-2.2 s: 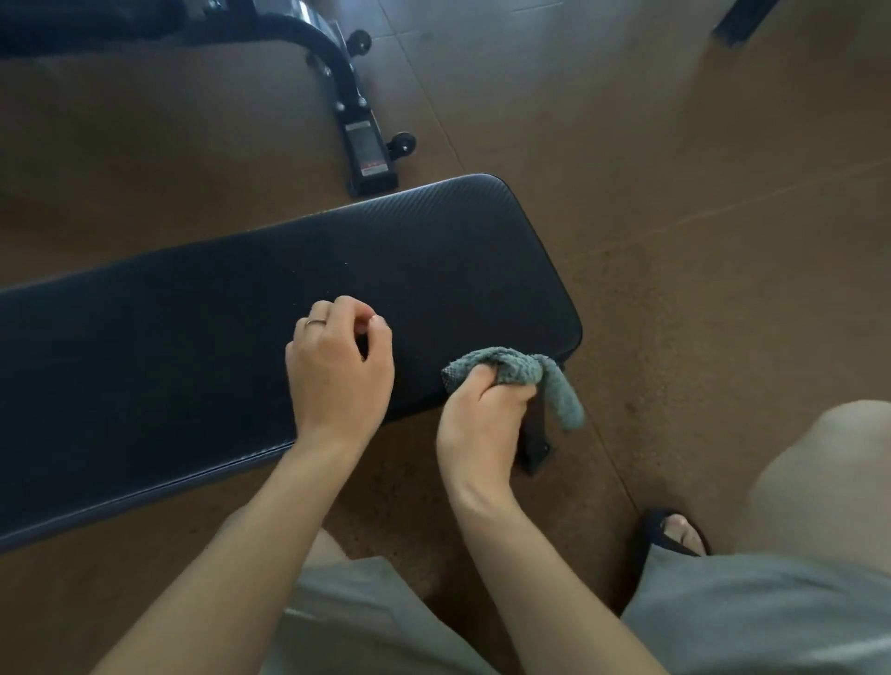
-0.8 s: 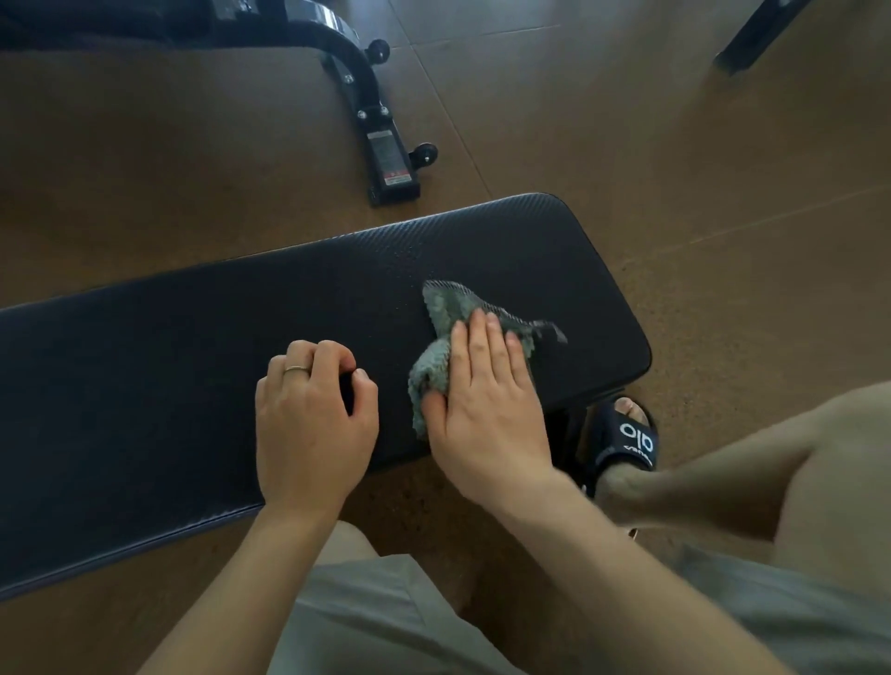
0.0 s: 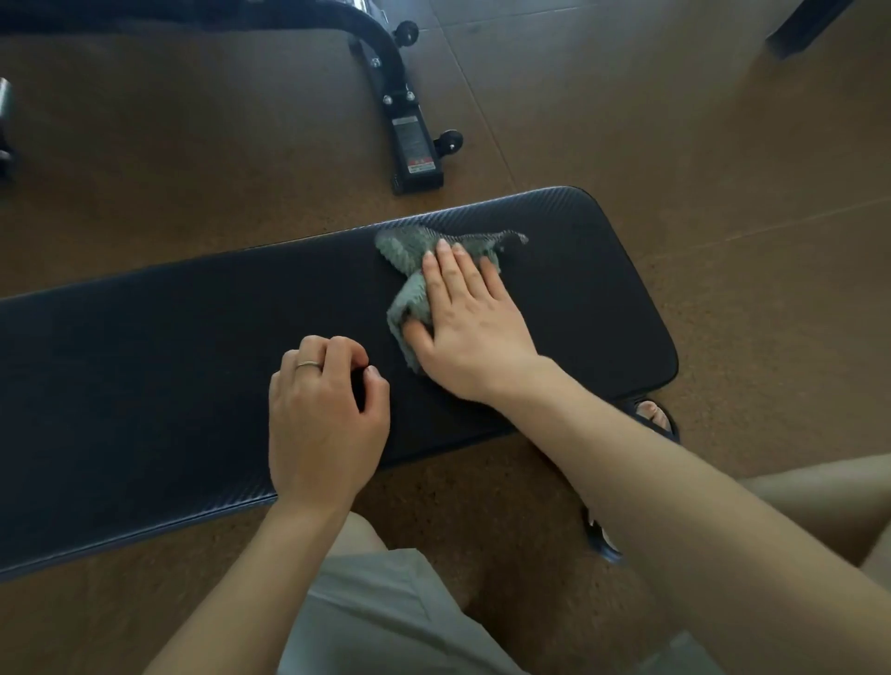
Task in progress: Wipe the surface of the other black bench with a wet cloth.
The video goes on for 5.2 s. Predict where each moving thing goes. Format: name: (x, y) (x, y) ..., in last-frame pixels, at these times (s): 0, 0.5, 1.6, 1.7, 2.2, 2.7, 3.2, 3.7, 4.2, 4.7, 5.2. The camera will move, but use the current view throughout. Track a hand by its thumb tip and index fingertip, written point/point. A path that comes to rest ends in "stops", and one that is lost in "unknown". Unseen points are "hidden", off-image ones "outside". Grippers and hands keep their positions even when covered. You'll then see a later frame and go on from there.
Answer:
green cleaning cloth: (422, 273) (391, 311) (302, 247) (299, 245) (485, 215) (520, 332) (386, 390) (400, 407) (312, 402) (488, 388) (304, 421)
left hand: (367, 371)/(359, 368) (360, 372)/(360, 370) (363, 374)/(363, 377) (362, 373)/(363, 376) (363, 370)/(364, 377) (345, 366)/(347, 370) (290, 353)/(299, 353) (248, 372)/(260, 377) (238, 373)/(252, 381) (230, 377)/(247, 382) (209, 376)/(231, 381)
right hand: (410, 313)/(434, 250) (402, 349)/(396, 283) (314, 257)/(328, 241) (308, 247)/(318, 235) (482, 231)/(487, 195) (516, 378)/(527, 316) (412, 464)/(397, 391) (437, 482)/(404, 393) (330, 477)/(294, 404) (527, 421)/(488, 363) (342, 473)/(291, 409)

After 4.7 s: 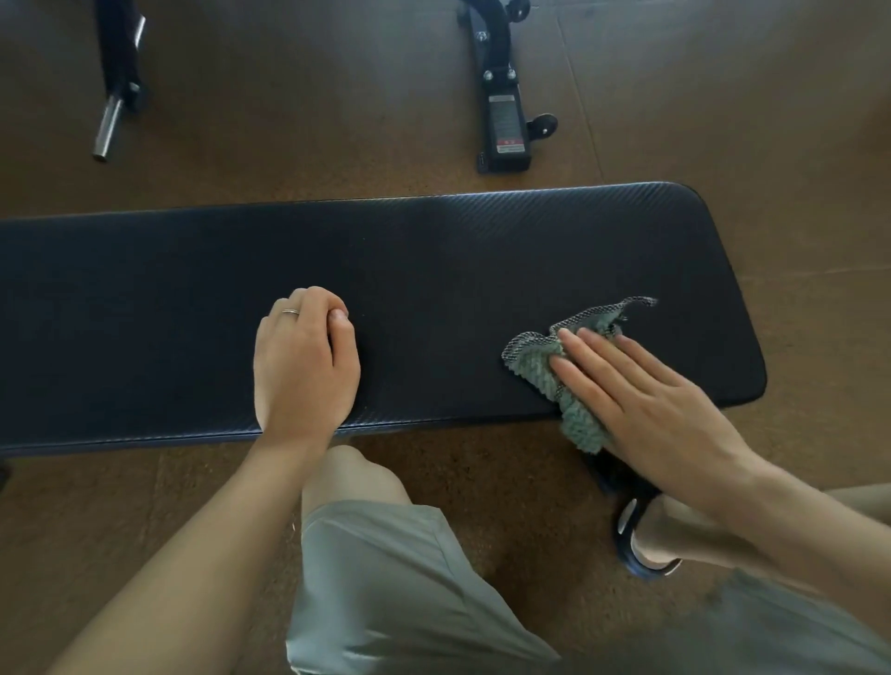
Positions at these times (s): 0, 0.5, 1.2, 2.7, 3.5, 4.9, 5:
green cleaning cloth: (560, 370) (381, 365) (324, 346) (307, 232) (343, 235) (394, 383) (442, 380)
left hand: (326, 311)/(338, 320) (309, 307)/(324, 316) (231, 328)/(249, 332) stops
right hand: (593, 409)/(564, 346) (407, 420)/(372, 352) (332, 383)/(317, 311) (305, 243)/(300, 196) (346, 250)/(343, 196) (441, 428)/(395, 359) (494, 424)/(445, 355)

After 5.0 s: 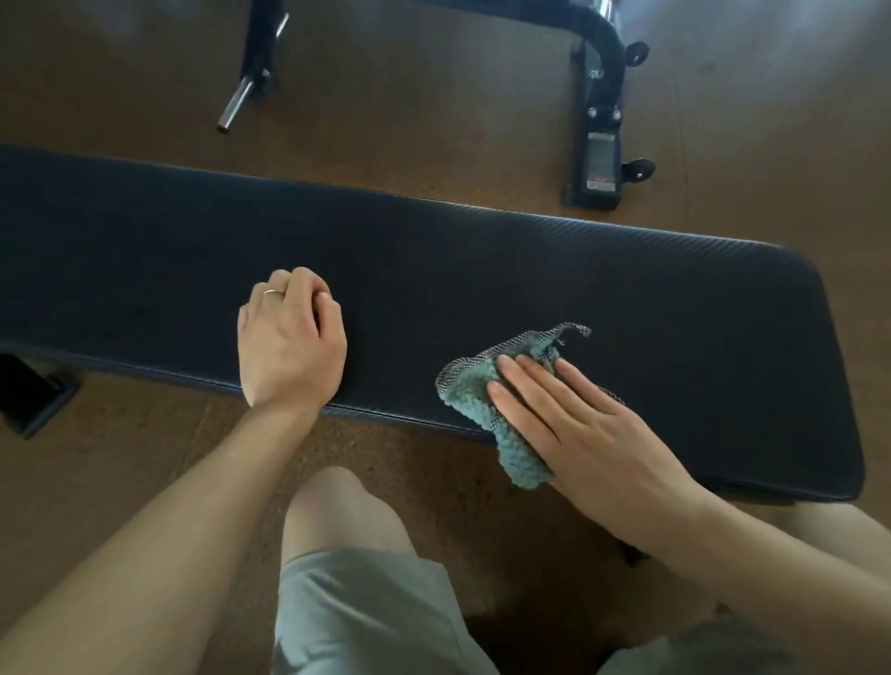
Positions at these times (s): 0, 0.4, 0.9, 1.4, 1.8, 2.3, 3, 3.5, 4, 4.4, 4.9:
green cleaning cloth: (497, 395) (403, 371) (422, 370) (283, 322) (358, 351) (230, 316) (251, 263) (241, 287) (360, 210) (247, 203) (416, 213)
left hand: (314, 295)/(322, 306) (322, 292)/(321, 304) (302, 286)/(321, 305) (159, 264)/(175, 289) (159, 267)/(180, 287) (154, 267)/(173, 292) stops
right hand: (539, 454)/(507, 371) (427, 427)/(407, 345) (455, 441)/(426, 348) (276, 397)/(292, 298) (353, 421)/(357, 325) (214, 387)/(234, 294) (242, 283)/(250, 227) (236, 308)/(234, 252) (347, 215)/(369, 177) (234, 210)/(262, 168) (407, 208)/(444, 202)

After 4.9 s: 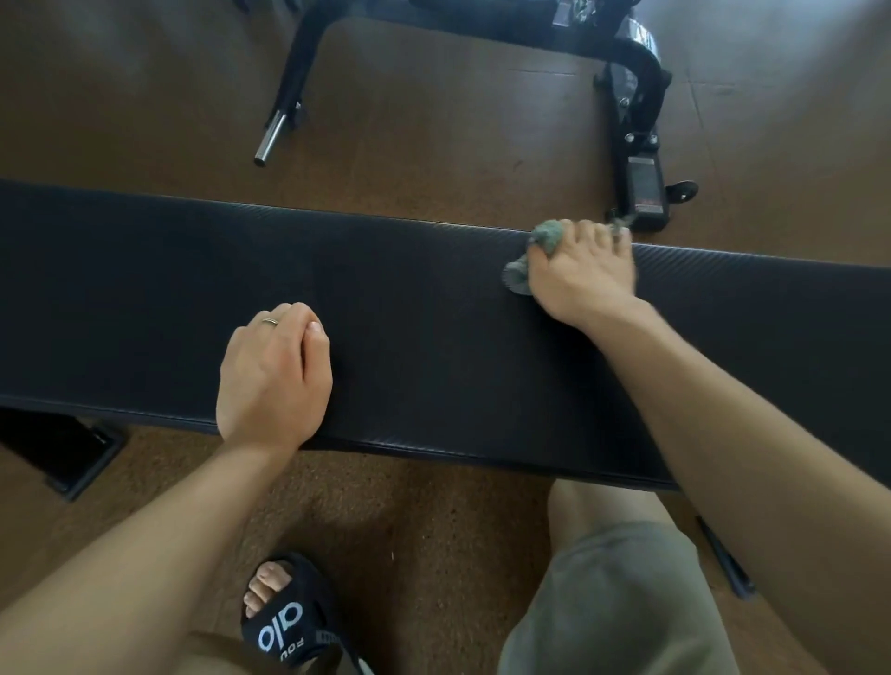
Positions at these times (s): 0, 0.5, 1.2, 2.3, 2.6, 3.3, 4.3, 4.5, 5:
green cleaning cloth: (537, 248) (581, 243) (447, 335) (471, 391) (428, 397) (366, 389) (191, 368) (243, 384) (201, 311)
left hand: (304, 322)/(312, 349) (302, 321)/(309, 348) (305, 322)/(313, 350) (288, 328)/(307, 351) (231, 363)/(238, 342) (185, 381)/(183, 343) (92, 286)/(112, 274) (96, 295)/(110, 275) (94, 299)/(113, 280)
right hand: (537, 244)/(561, 235) (579, 230)/(598, 241) (450, 374)/(442, 307) (458, 427)/(473, 353) (422, 464)/(440, 378) (401, 455)/(358, 369) (198, 423)/(206, 341) (258, 441)/(252, 363) (185, 335)/(210, 271)

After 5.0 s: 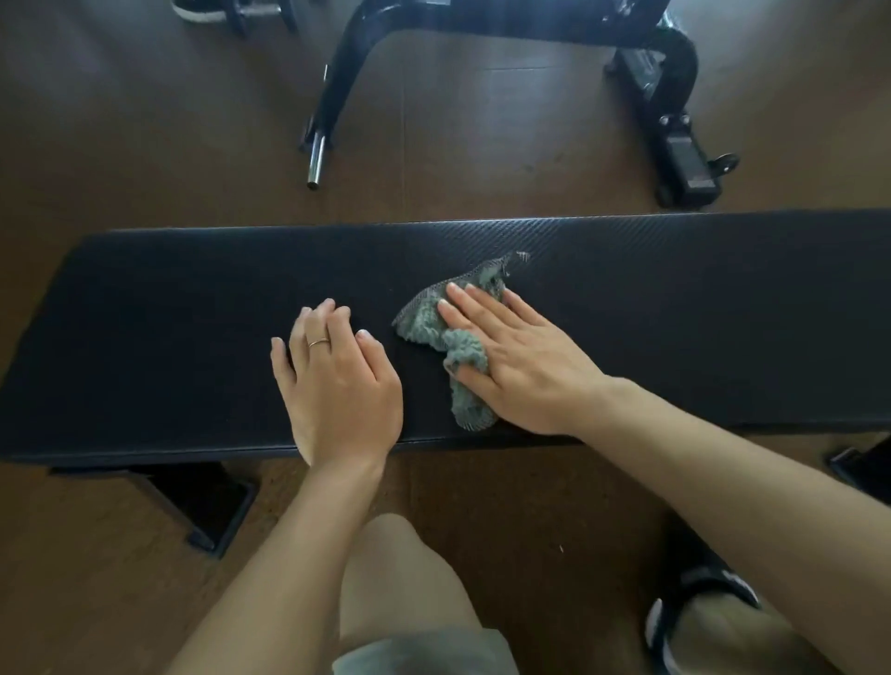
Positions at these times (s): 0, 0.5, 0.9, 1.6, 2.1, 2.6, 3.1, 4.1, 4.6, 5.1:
green cleaning cloth: (454, 331) (461, 367) (443, 256) (506, 241) (488, 326) (530, 249) (583, 243) (555, 221) (495, 355) (456, 299)
left hand: (353, 335)/(342, 316) (359, 334)/(344, 316) (356, 336)/(344, 320) (354, 340)/(344, 321) (359, 338)/(346, 321) (358, 339)/(347, 320) (357, 338)/(348, 322) (360, 340)/(350, 323) (364, 340)/(352, 325) (374, 339)/(351, 315)
right hand: (452, 357)/(447, 291) (459, 407)/(455, 334) (439, 267)/(448, 221) (503, 240)/(504, 210) (479, 360)/(489, 296) (524, 258)/(539, 213) (572, 249)/(601, 214) (555, 211)/(575, 220) (502, 397)/(494, 331) (459, 325)/(459, 270)

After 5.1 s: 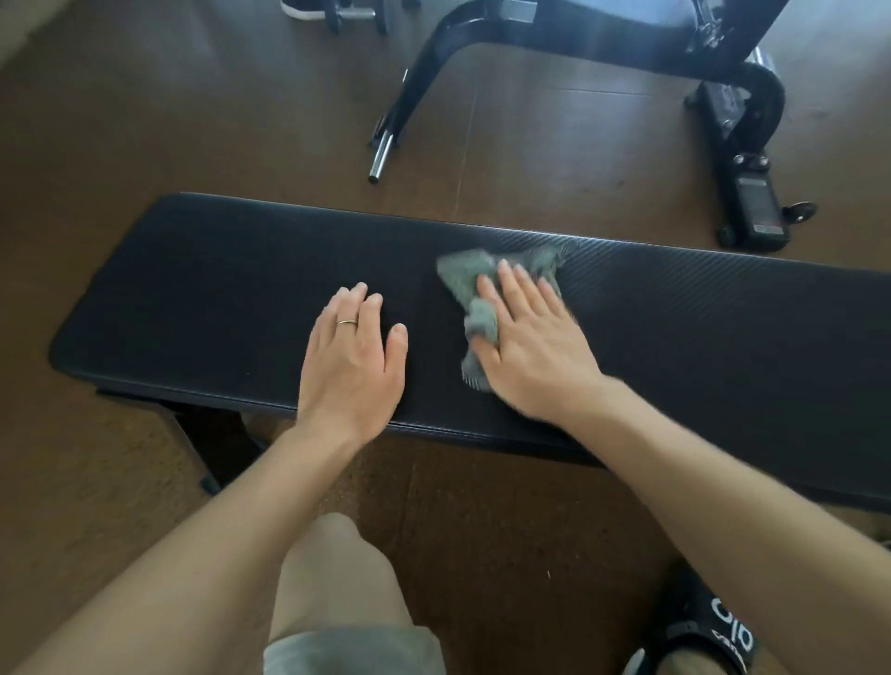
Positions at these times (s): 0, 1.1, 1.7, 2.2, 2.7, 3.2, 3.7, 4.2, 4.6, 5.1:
green cleaning cloth: (477, 299) (381, 381) (408, 377) (369, 381) (358, 259) (371, 246) (453, 249) (372, 228) (343, 239) (316, 319)
left hand: (393, 323)/(377, 298) (282, 313)/(300, 312) (279, 313)/(297, 315) (283, 314)/(298, 316) (285, 313)/(300, 312) (294, 316)/(301, 311) (295, 322)/(300, 313) (292, 317)/(300, 311) (287, 314)/(298, 312) (145, 307)/(146, 300)
right hand: (475, 324)/(486, 272) (409, 427)/(377, 349) (421, 429)/(403, 355) (376, 436)/(370, 361) (351, 275)/(358, 227) (371, 260)/(365, 217) (445, 248)/(467, 221) (367, 226)/(383, 212) (334, 239)/(366, 214) (323, 353)/(303, 299)

